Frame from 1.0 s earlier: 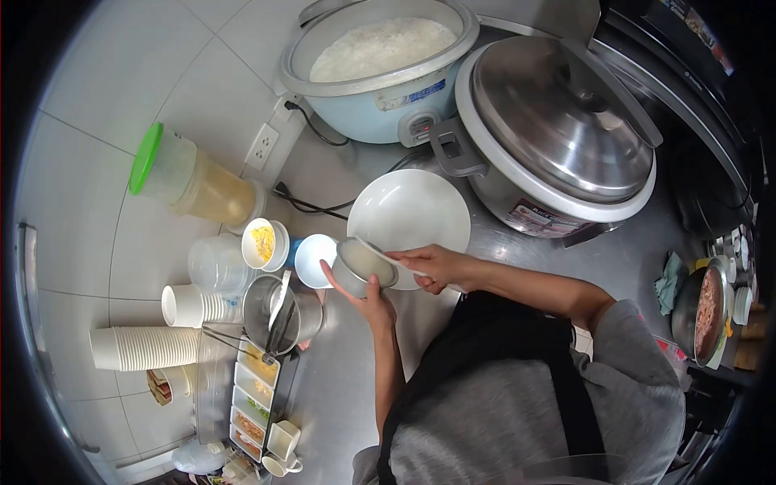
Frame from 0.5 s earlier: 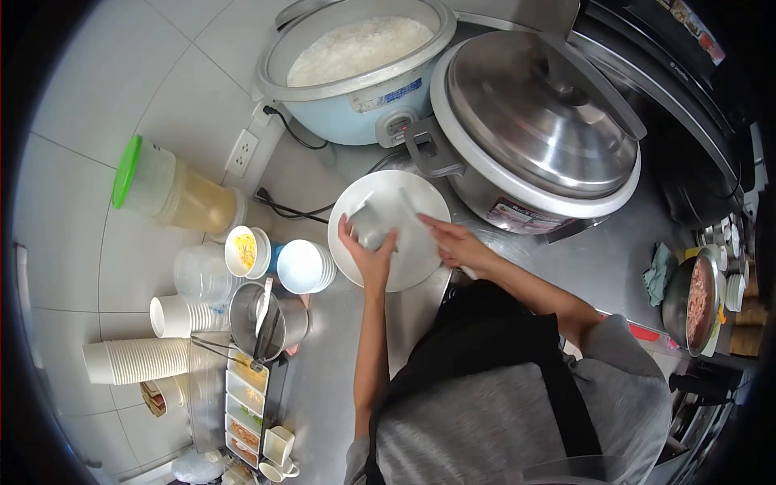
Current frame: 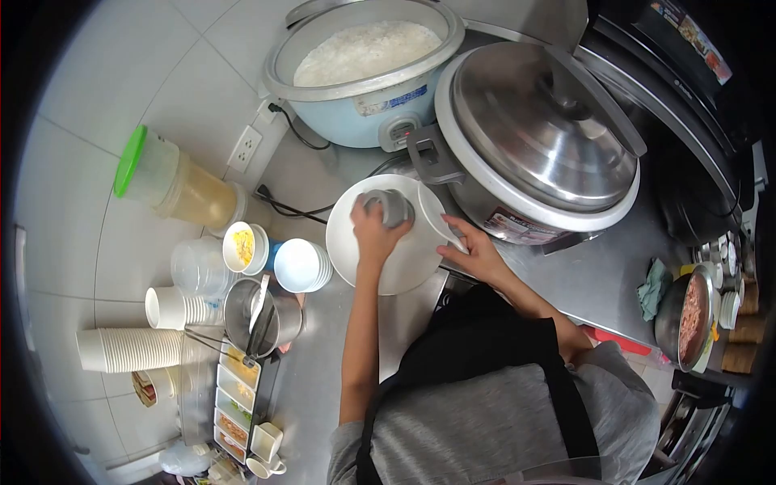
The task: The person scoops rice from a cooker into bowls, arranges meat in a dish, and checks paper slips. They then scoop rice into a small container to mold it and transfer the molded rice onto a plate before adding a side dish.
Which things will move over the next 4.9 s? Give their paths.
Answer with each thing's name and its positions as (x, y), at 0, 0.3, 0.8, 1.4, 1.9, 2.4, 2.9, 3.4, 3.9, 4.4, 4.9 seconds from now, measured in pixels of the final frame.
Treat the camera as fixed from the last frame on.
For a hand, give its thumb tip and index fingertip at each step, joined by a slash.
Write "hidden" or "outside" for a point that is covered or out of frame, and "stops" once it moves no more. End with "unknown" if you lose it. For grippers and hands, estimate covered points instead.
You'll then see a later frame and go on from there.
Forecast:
small metal bowl: (388, 210) (309, 328) (351, 324) (232, 332) (243, 335) hidden hidden hidden hidden hidden hidden
white rice paddle: (438, 218) (366, 225) (321, 235) (441, 226) (388, 352) (340, 451) outside outside outside outside outside
large white plate: (387, 235) (387, 235) (387, 235) (387, 229) (392, 265) (346, 455) outside outside outside hidden hidden
molded rice portion: (381, 221) (391, 211) (392, 215) (392, 220) (395, 255) (337, 470) outside outside outside hidden hidden
left hand: (405, 227)/(378, 206) (278, 347)/(290, 318) (320, 341)/(337, 321) (220, 356)/(223, 335) (225, 336)/(241, 322) outside outside outside outside outside outside
right hand: (441, 241)/(435, 221) (393, 239)/(396, 232) (357, 271)/(359, 266) (437, 255)/(439, 242) (435, 265)/(431, 250) (371, 463)/(361, 447) outside outside outside outside outside

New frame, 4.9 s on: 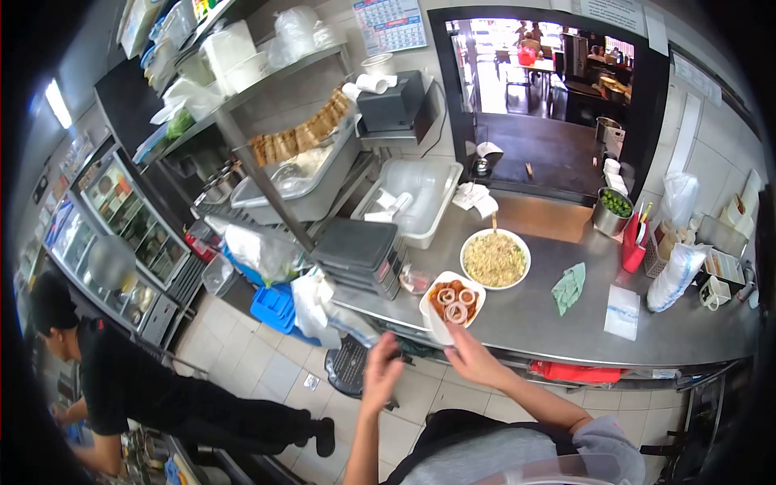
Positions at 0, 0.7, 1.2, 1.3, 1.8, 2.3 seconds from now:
white rice paddle: (438, 327) (304, 292) (395, 252) (468, 263) (709, 387) hidden
left hand: (393, 366)/(385, 343) (318, 281)/(335, 275) (416, 251)/(432, 243) (487, 267)/(508, 268) (701, 401)/(700, 407) (754, 308)/(752, 311)
right hand: (448, 355)/(446, 329) (403, 193)/(417, 189) (434, 270)/(431, 279) (487, 309)/(479, 308) (686, 413)/(682, 406) (711, 429)/(714, 425)

